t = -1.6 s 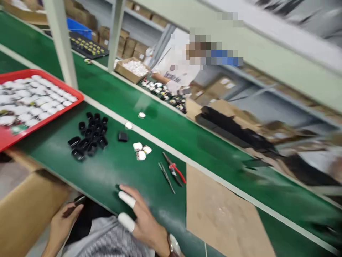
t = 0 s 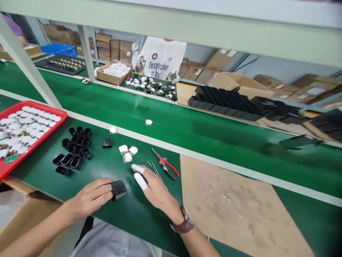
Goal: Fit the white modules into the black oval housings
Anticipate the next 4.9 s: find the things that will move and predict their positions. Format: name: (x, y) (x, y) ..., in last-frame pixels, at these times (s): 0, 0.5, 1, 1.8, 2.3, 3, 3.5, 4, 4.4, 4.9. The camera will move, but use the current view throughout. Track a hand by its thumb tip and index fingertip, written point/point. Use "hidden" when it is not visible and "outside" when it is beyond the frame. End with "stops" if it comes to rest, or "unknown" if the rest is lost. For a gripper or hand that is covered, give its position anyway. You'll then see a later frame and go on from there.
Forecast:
black oval housing: (119, 189) (104, 170) (99, 167) (103, 162) (100, 170) (116, 172) (116, 172) (123, 172) (126, 172) (127, 173)
white circuit module: (149, 123) (152, 121) (128, 171) (136, 181) (135, 178) (136, 182) (133, 183) (138, 176) (135, 173) (132, 173)
left hand: (108, 193)/(113, 197) (105, 173)/(106, 172) (101, 170)/(106, 157) (98, 169)/(96, 153) (97, 176)/(100, 159) (118, 177)/(122, 158) (118, 177)/(122, 159) (124, 177)/(129, 158) (128, 177)/(133, 157) (129, 179)/(132, 159)
right hand: (137, 174)/(131, 166) (149, 121)/(152, 117) (129, 180)/(126, 172) (138, 186)/(135, 171) (137, 184)/(134, 169) (136, 190)/(137, 167) (138, 192)/(134, 172) (143, 180)/(139, 168) (141, 180)/(138, 163) (138, 179)/(132, 162)

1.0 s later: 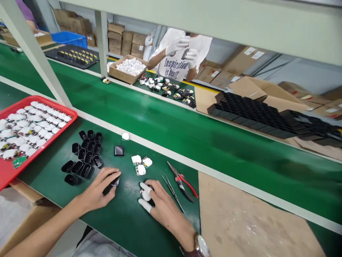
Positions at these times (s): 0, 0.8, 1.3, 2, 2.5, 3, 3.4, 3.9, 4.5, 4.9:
black oval housing: (111, 184) (140, 200) (124, 201) (136, 191) (136, 192) (144, 194) (147, 195) (146, 196) (142, 197) (149, 195)
white circuit module: (145, 193) (142, 197) (147, 197) (151, 203) (149, 205) (159, 203) (155, 198) (151, 197) (145, 195) (148, 194)
metal tweezers: (173, 193) (173, 193) (173, 193) (173, 193) (173, 193) (173, 193) (173, 193) (173, 193) (173, 193) (170, 187)
left hand: (113, 186)/(120, 174) (112, 189)/(111, 172) (111, 198)/(114, 179) (130, 194)/(136, 174) (130, 194)/(136, 175) (138, 196)/(145, 176) (142, 197)/(150, 176) (144, 199)/(150, 178) (138, 201)/(145, 178) (139, 198)/(145, 200)
right hand: (143, 200)/(140, 190) (152, 208)/(151, 191) (150, 204)/(148, 187) (150, 212)/(154, 187) (153, 216)/(150, 193) (162, 206)/(160, 193) (160, 205)/(160, 189) (156, 204)/(151, 184) (148, 204)/(146, 195) (178, 199)/(174, 188)

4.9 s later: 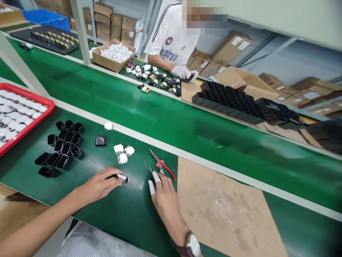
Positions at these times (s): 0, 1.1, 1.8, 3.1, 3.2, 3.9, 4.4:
black oval housing: (121, 178) (117, 177) (123, 178) (131, 115) stops
white circuit module: (122, 178) (123, 177) (125, 177) (131, 113) stops
black oval housing: (76, 151) (76, 151) (76, 151) (75, 142) (75, 142) (104, 175) (107, 179)
white circuit module: (108, 126) (108, 126) (108, 126) (108, 126) (108, 126) (126, 184) (127, 192)
metal tweezers: (150, 172) (133, 179) (144, 171) (150, 183) stops
left hand: (117, 183)/(122, 185) (118, 182)/(120, 169) (118, 184)/(125, 177) (99, 125)/(96, 121) (87, 146)/(83, 141) (101, 183)/(104, 183) (108, 185)/(115, 166)
right hand: (156, 182)/(153, 172) (142, 184)/(139, 193) (154, 179)/(148, 180) (151, 171)/(147, 162) (133, 154)/(128, 146) (125, 186)/(122, 177) (132, 200)/(125, 187)

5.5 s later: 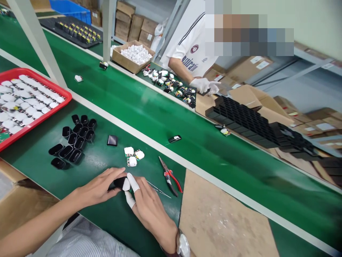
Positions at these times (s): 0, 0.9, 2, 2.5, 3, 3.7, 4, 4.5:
black oval housing: (120, 183) (120, 183) (125, 181) (143, 184) (141, 115) (171, 131) stops
white circuit module: (127, 184) (125, 181) (129, 180) (146, 184) (142, 114) (173, 129) stops
black oval housing: (75, 156) (75, 156) (75, 156) (75, 156) (75, 156) (75, 156) (75, 156) (87, 164)
white circuit module: (79, 79) (79, 79) (79, 79) (79, 79) (79, 79) (135, 119) (120, 173) (131, 184)
metal tweezers: (159, 191) (159, 191) (159, 191) (158, 182) (166, 183) (163, 175) (164, 184) (164, 184)
left hand: (118, 187)/(125, 168) (116, 187)/(123, 188) (121, 187)/(125, 188) (131, 181)/(132, 183) (140, 112)/(134, 112) (133, 126)/(139, 116) (118, 177)/(120, 162) (87, 170)/(83, 174)
right hand: (131, 191)/(127, 173) (130, 187)/(127, 176) (130, 188)/(122, 180) (170, 197)/(160, 186) (174, 207)/(168, 193) (170, 193)/(163, 181) (140, 176)/(136, 174) (134, 189)/(127, 188)

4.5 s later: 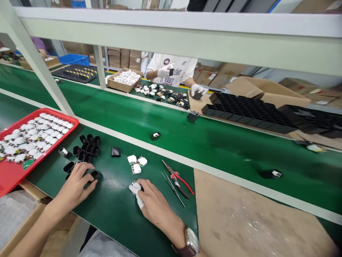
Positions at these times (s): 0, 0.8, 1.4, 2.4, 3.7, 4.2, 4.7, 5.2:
black oval housing: (96, 176) (131, 183) (132, 192) (133, 191) (135, 192) (134, 191) (135, 193) (133, 191)
white circuit module: (135, 188) (151, 182) (149, 186) (140, 183) (144, 183) (143, 184) (142, 184) (137, 181)
left hand: (96, 179)/(93, 183) (132, 194)/(137, 173) (133, 208)/(142, 181) (135, 196)/(145, 183) (138, 195)/(146, 184) (138, 196)/(146, 185) (140, 200)/(146, 188) (138, 198)/(144, 184)
right hand: (142, 195)/(135, 195) (152, 196)/(150, 183) (154, 199)/(151, 187) (146, 198)/(144, 180) (153, 198)/(144, 190) (151, 197)/(143, 192) (152, 198)/(145, 196) (139, 200)/(138, 193)

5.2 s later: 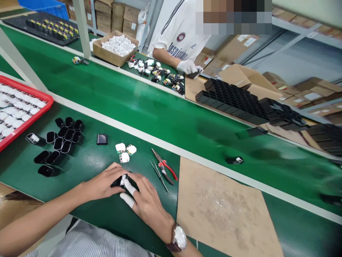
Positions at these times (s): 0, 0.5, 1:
left hand: (125, 189)/(132, 175) (119, 186)/(127, 167) (119, 186)/(127, 169)
right hand: (126, 192)/(125, 185) (125, 190)/(123, 176) (132, 191)/(126, 180)

